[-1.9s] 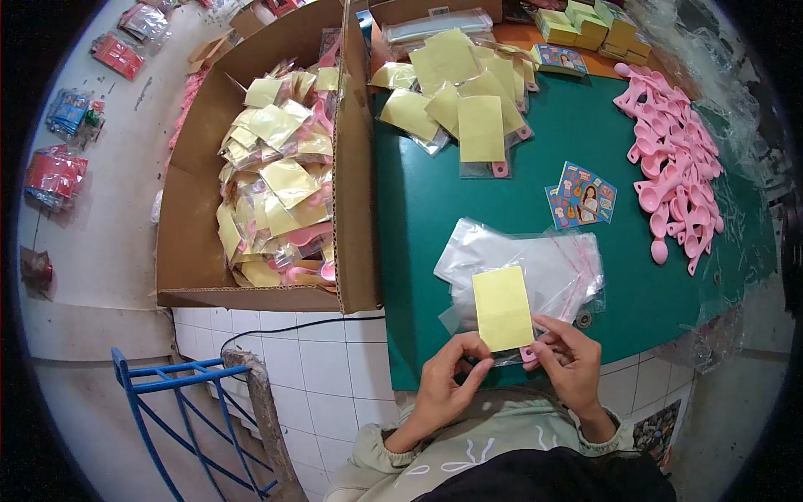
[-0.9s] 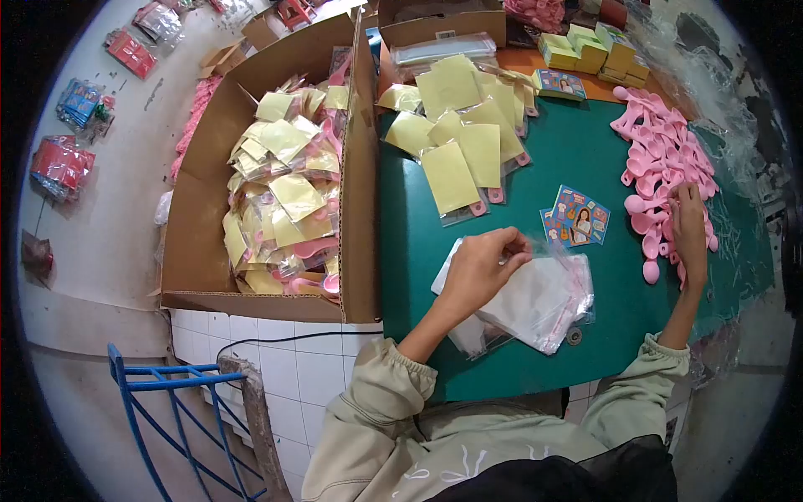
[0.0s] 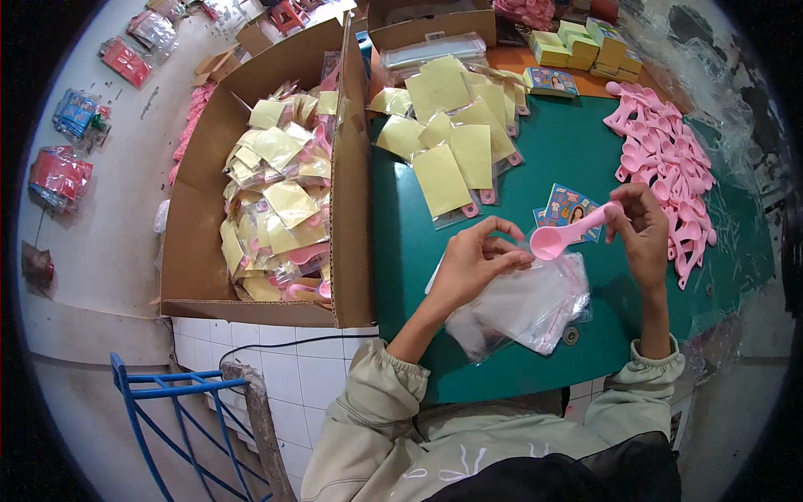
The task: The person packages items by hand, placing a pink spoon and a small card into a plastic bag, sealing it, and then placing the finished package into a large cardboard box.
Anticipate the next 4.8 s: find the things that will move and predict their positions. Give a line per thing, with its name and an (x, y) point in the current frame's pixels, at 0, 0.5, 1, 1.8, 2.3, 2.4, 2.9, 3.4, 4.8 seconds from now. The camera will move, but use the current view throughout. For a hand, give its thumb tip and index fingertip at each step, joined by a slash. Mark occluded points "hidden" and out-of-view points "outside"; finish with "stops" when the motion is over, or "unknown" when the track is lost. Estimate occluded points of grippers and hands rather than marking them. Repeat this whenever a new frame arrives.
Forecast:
pink plastic spoon: (571, 232) (552, 261) (500, 304) (501, 284) (508, 293) (511, 295) (519, 316) (528, 354) (513, 327)
clear plastic bag: (499, 295) (514, 290) (508, 294) (505, 270) (505, 291) (508, 290) (521, 303) (536, 339) (500, 307)
picture card with yellow back: (573, 207) (573, 207) (573, 207) (585, 207) (596, 243) (591, 259) (587, 295) (549, 328) (500, 283)
left hand: (520, 253)/(517, 240) (540, 258)/(541, 239) (519, 259)/(522, 274) (496, 237)/(510, 249) (510, 248)/(528, 256) (515, 252)/(532, 260) (535, 283)/(541, 287) (526, 339)/(535, 265) (469, 373)/(463, 325)
right hand: (608, 207)/(612, 194) (584, 231)/(596, 228) (581, 280)/(551, 267) (600, 219)/(603, 202) (628, 240)/(623, 213) (626, 254)/(613, 229) (613, 286)/(606, 265) (562, 331)/(579, 316) (491, 387)/(494, 377)

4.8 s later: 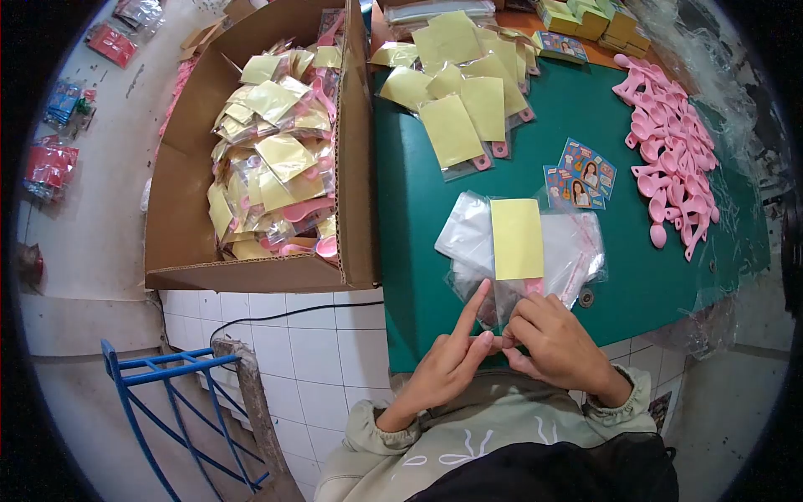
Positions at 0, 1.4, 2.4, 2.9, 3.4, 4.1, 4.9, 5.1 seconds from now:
pink plastic spoon: (533, 285) (538, 318) (536, 326) (559, 177) (547, 147) stops
clear plastic bag: (517, 264) (518, 295) (507, 290) (519, 130) (536, 116) stops
picture card with yellow back: (517, 238) (518, 271) (507, 281) (515, 114) (536, 109) stops
pink plastic spoon: hidden hidden hidden hidden hidden (587, 195) (604, 184) (598, 191)
left hand: (488, 336)/(479, 283) (495, 346)/(504, 326) (495, 346)/(487, 328) (516, 190)/(505, 127) (543, 220)/(530, 206) (549, 211)/(542, 187) (554, 204)/(549, 181) (557, 201)/(553, 179)
right hand: (510, 352)/(514, 340) (543, 340)/(548, 331) (542, 320)/(544, 291) (641, 202)/(640, 179) (662, 181)/(662, 170) (615, 180)/(612, 174) (624, 169)/(652, 163) (617, 173)/(642, 166)

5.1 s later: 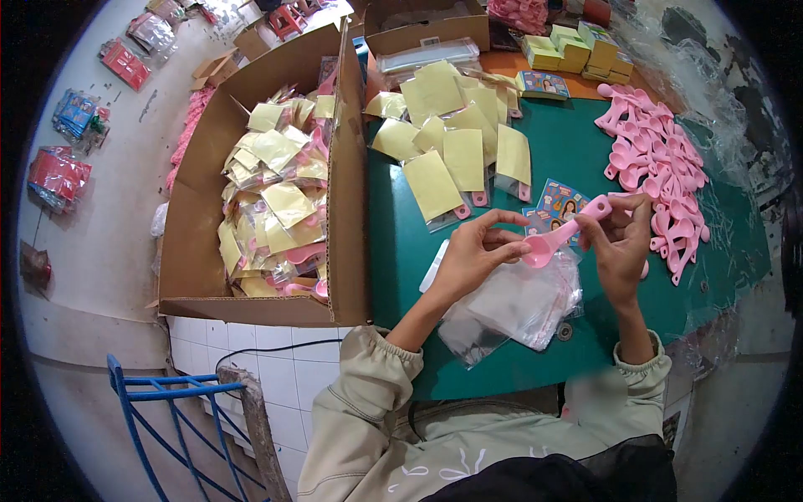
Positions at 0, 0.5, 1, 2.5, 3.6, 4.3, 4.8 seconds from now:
pink plastic spoon: (565, 232) (529, 266) (498, 280) (528, 329) (521, 315) (517, 329) (513, 334)
clear plastic bag: (498, 295) (506, 284) (496, 280) (534, 321) (497, 301) (490, 310) (489, 308)
picture card with yellow back: (563, 201) (563, 201) (570, 207) (547, 310) (492, 280) (486, 294) (486, 296)
left hand: (527, 245)/(525, 223) (524, 246)/(533, 258) (506, 229)/(512, 232) (543, 308)/(542, 264) (472, 336)/(464, 295) (473, 373)/(471, 334) (484, 360)/(475, 322)
right hand: (582, 214)/(608, 204) (571, 241)/(566, 228) (582, 224)/(587, 194) (552, 313)/(549, 297) (524, 363)/(512, 331) (503, 393)/(505, 377) (495, 391)/(497, 383)

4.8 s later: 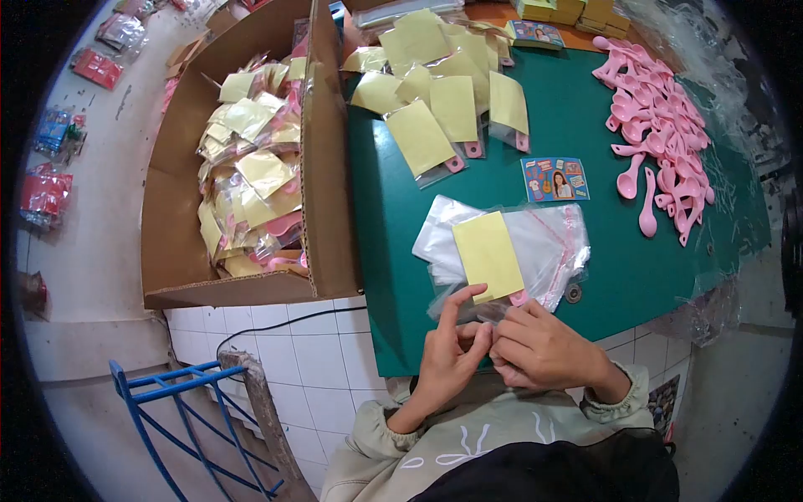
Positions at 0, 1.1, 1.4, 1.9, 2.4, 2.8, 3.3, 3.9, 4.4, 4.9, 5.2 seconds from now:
pink plastic spoon: (518, 297) (518, 314) (520, 326) (520, 323) (521, 322) (470, 148) stops
clear plastic bag: (491, 270) (496, 292) (494, 292) (491, 287) (491, 287) (449, 113) stops
picture card with yellow back: (487, 256) (491, 269) (492, 279) (489, 279) (489, 279) (447, 104) stops
pink plastic spoon: (631, 176) (631, 176) (631, 176) (631, 176) (631, 176) (632, 175) (611, 140) (591, 176) (581, 182) (564, 197) (551, 216)
left hand: (488, 328)/(476, 287) (462, 349)/(473, 331) (473, 346)/(474, 338) (478, 337)/(470, 326) (477, 340)/(472, 296) (501, 227)/(491, 201) (510, 226)/(504, 211) (524, 222)/(517, 213) (531, 228)/(525, 213) (526, 226)/(525, 204) (530, 210)/(534, 206)
right hand: (503, 363)/(504, 354) (521, 332)/(526, 321) (521, 337)/(529, 326) (527, 312)/(532, 308) (533, 312)/(527, 279) (643, 169)/(629, 154) (620, 169)/(612, 148) (616, 152)/(627, 136) (610, 165)/(630, 149) (591, 178)/(609, 162) (584, 180)/(593, 169)

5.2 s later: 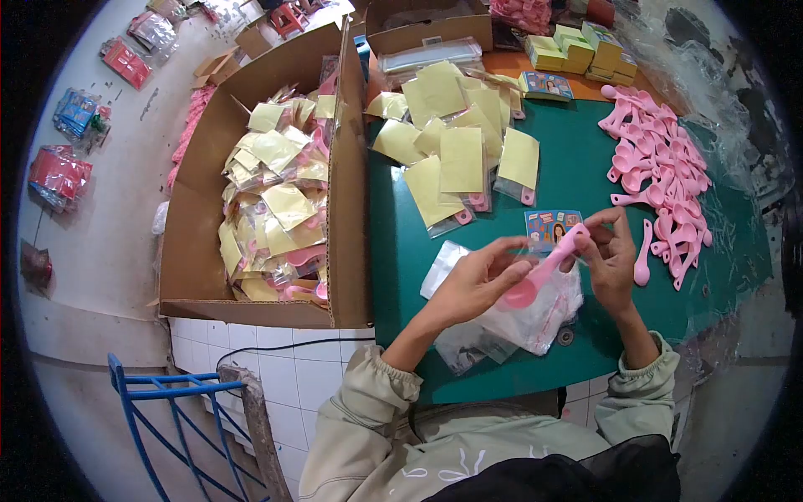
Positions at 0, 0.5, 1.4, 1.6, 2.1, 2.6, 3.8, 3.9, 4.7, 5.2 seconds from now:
pink plastic spoon: (546, 267) (500, 299) (506, 299) (505, 305) (520, 324) (529, 313) (521, 316) (521, 318) (519, 322) (523, 356)
clear plastic bag: (502, 305) (497, 293) (501, 299) (500, 305) (520, 314) (550, 310) (503, 296) (503, 296) (505, 302) (506, 337)
picture card with yellow back: (552, 228) (552, 228) (579, 257) (593, 241) (555, 305) (547, 297) (505, 275) (503, 276) (506, 278) (505, 312)
left hand: (526, 262)/(532, 258) (503, 244)/(524, 254) (513, 264)/(530, 262) (518, 268)/(535, 266) (535, 302)/(547, 276) (489, 325)/(492, 253) (471, 360)/(468, 315) (473, 359)/(470, 315) (485, 345)/(503, 334) (478, 387)/(496, 360)
right hand: (577, 236)/(586, 225) (562, 257)/(540, 238) (613, 253)/(606, 226) (631, 243)/(633, 214) (580, 307)/(582, 287) (568, 311)/(592, 301) (492, 372)/(499, 358) (495, 377)/(500, 364) (717, 243)/(729, 230) (527, 378)/(531, 368)

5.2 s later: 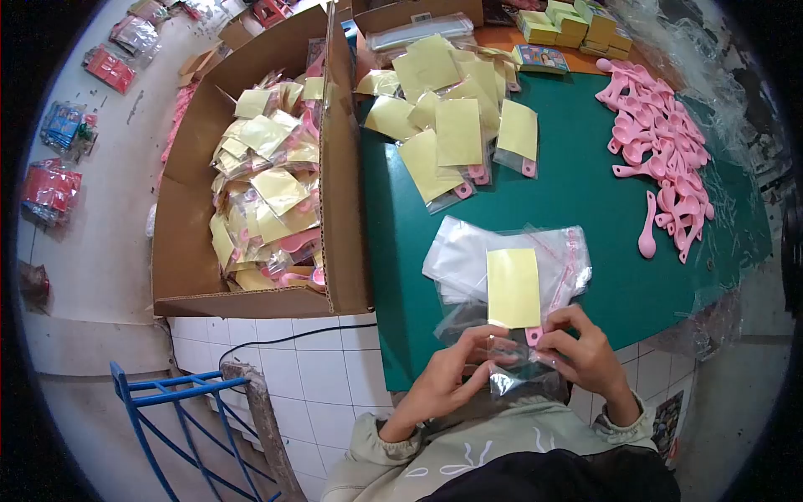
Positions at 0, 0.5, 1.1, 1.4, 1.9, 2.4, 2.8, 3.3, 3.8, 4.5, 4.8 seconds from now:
pink plastic spoon: (533, 334) (533, 348) (532, 346) (542, 276) (544, 179) stops
clear plastic bag: (516, 314) (509, 313) (506, 312) (493, 141) (515, 158) stops
picture card with yellow back: (513, 287) (508, 305) (505, 305) (490, 133) (511, 152) stops
pink plastic spoon: (647, 227) (647, 227) (647, 227) (649, 215) (649, 203) (600, 223) (585, 236) (584, 234) (553, 253) (488, 243) (487, 226)
clear plastic bag: hidden hidden hidden hidden (512, 277) (501, 287) (497, 294) (496, 295) (503, 295) (484, 239) (473, 216)
left hand: (489, 369)/(506, 339) (498, 364)/(493, 355) (498, 361)/(491, 316) (501, 226)/(484, 189) (523, 262)/(516, 245) (525, 255)/(525, 242) (524, 253)/(520, 239) (529, 263)/(530, 231) (536, 240)/(544, 218) (472, 205)/(506, 211) (444, 199)/(486, 197)
right hand: (539, 356)/(544, 346) (538, 346)/(544, 342) (539, 343)/(537, 310) (633, 207)/(636, 174) (650, 202)/(654, 182) (628, 212)/(624, 194) (608, 217)/(614, 199) (615, 215)/(641, 203) (582, 224)/(603, 213) (563, 280)/(504, 224) (545, 44)/(555, 44)

